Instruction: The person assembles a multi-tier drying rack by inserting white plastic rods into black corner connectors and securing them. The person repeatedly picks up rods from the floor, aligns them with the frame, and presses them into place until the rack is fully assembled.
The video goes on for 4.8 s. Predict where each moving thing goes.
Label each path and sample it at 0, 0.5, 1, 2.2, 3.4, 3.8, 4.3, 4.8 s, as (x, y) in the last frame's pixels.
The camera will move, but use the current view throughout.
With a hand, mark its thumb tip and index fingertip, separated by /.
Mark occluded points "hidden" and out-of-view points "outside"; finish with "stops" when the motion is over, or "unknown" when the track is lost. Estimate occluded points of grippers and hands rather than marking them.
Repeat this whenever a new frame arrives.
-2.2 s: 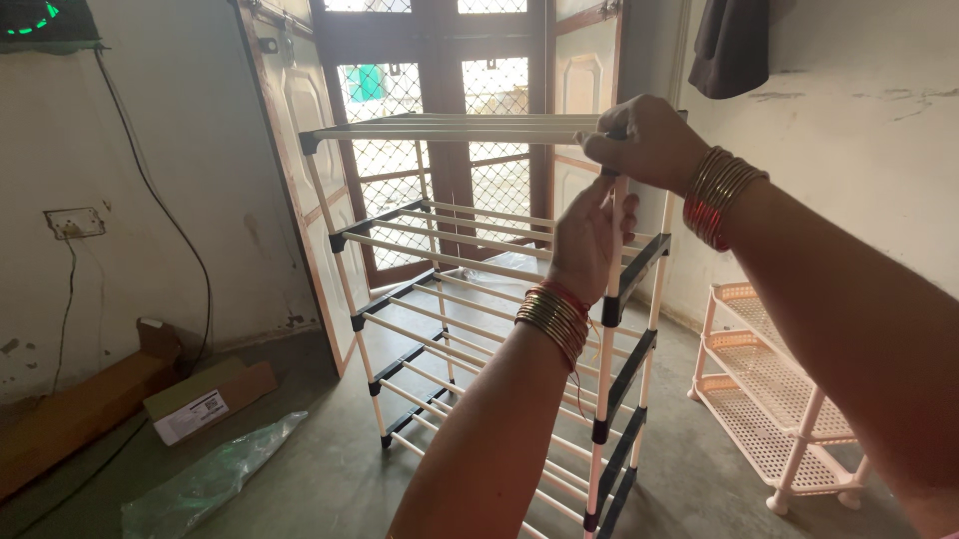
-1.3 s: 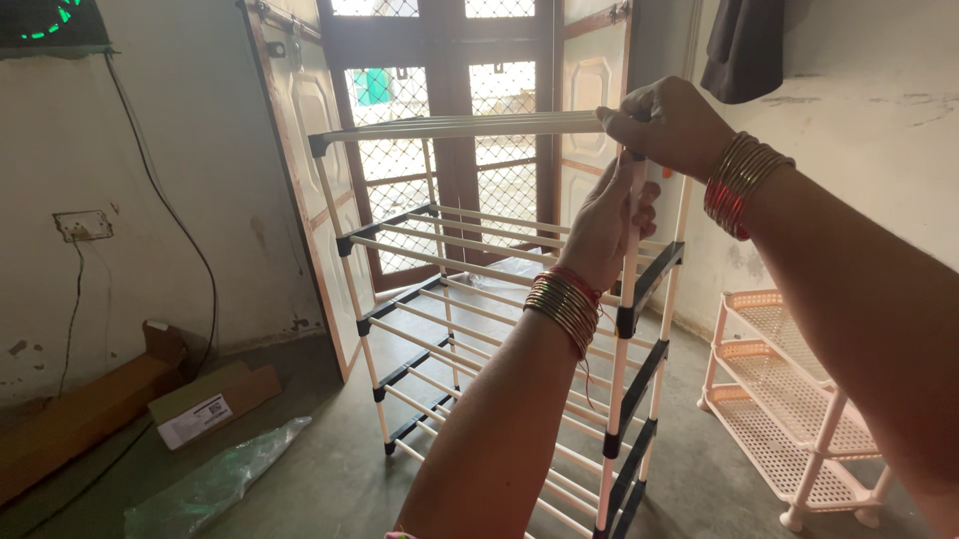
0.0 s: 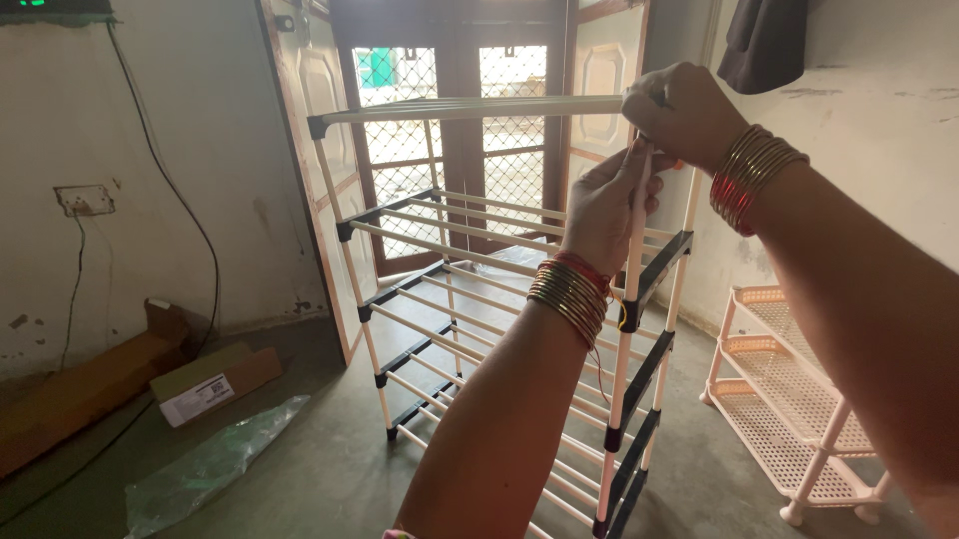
white multi-tier rack with black connectors: (503, 307) (503, 305) (549, 299) (528, 310) (520, 311) (521, 311) (462, 315) (485, 332)
left hand: (639, 144)/(665, 146) (633, 141)/(659, 167) (543, 145)/(563, 155) (681, 148)/(679, 105) (718, 124)/(699, 130) (729, 126)/(709, 143) (548, 114)/(540, 131) (373, 114)/(374, 135)
right hand: (633, 105)/(650, 127) (624, 89)/(646, 129) (535, 115)/(566, 116) (660, 140)/(648, 119) (701, 172)/(676, 187) (706, 177)/(677, 200) (582, 167)/(566, 193) (534, 130)/(528, 94)

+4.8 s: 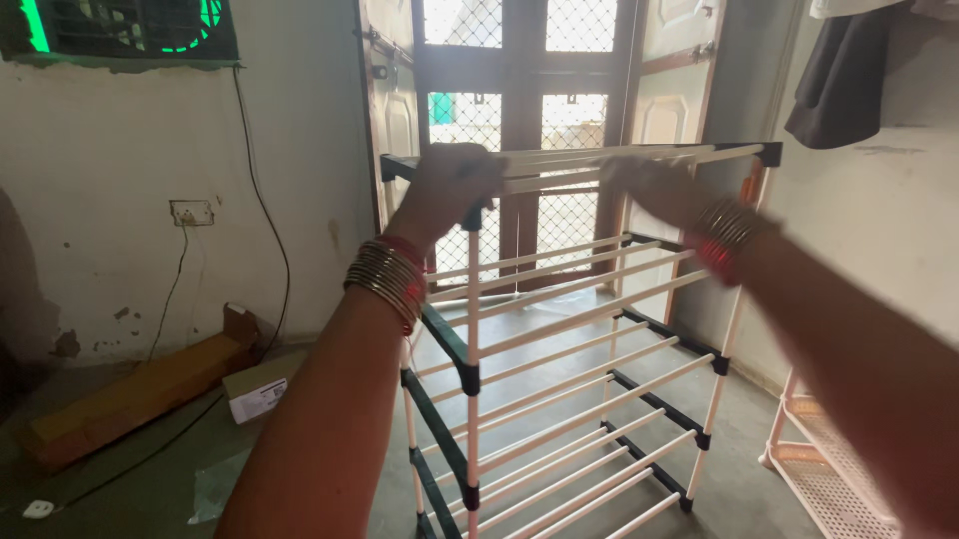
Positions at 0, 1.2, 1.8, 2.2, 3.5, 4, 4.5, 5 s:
white multi-tier rack with black connectors: (557, 347) (586, 347) (571, 312) (585, 333) (575, 337) (570, 325) (559, 334) (538, 340)
left hand: (493, 162)/(490, 178) (400, 171)/(381, 177) (397, 245)/(408, 265) (416, 252)/(421, 275) (372, 282)/(394, 322) (354, 327)/(383, 354) (400, 408)/(391, 397) (375, 433)/(373, 430)
right hand: (610, 179)/(606, 150) (811, 147)/(816, 152) (840, 209)/(820, 244) (845, 229)/(823, 264) (794, 296)/(780, 333) (790, 310)/(761, 350) (736, 387)/(728, 389) (709, 408)/(704, 414)

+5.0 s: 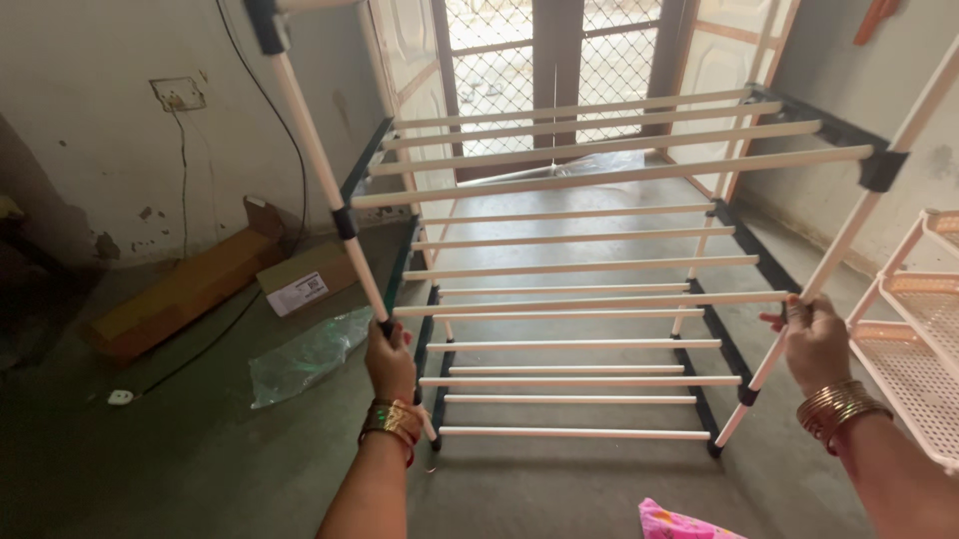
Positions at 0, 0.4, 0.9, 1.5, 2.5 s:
white multi-tier rack with black connectors: (577, 225) (476, 240) (357, 241) (142, 232) (254, 279)
left hand: (397, 325)/(395, 322) (315, 349)/(315, 350) (231, 377)/(191, 372) (313, 318)/(264, 289) (575, 345)/(563, 315)
right hand: (791, 295)/(781, 301) (678, 283)/(674, 292) (547, 281)/(549, 282) (324, 295)/(315, 261) (950, 325)/outside

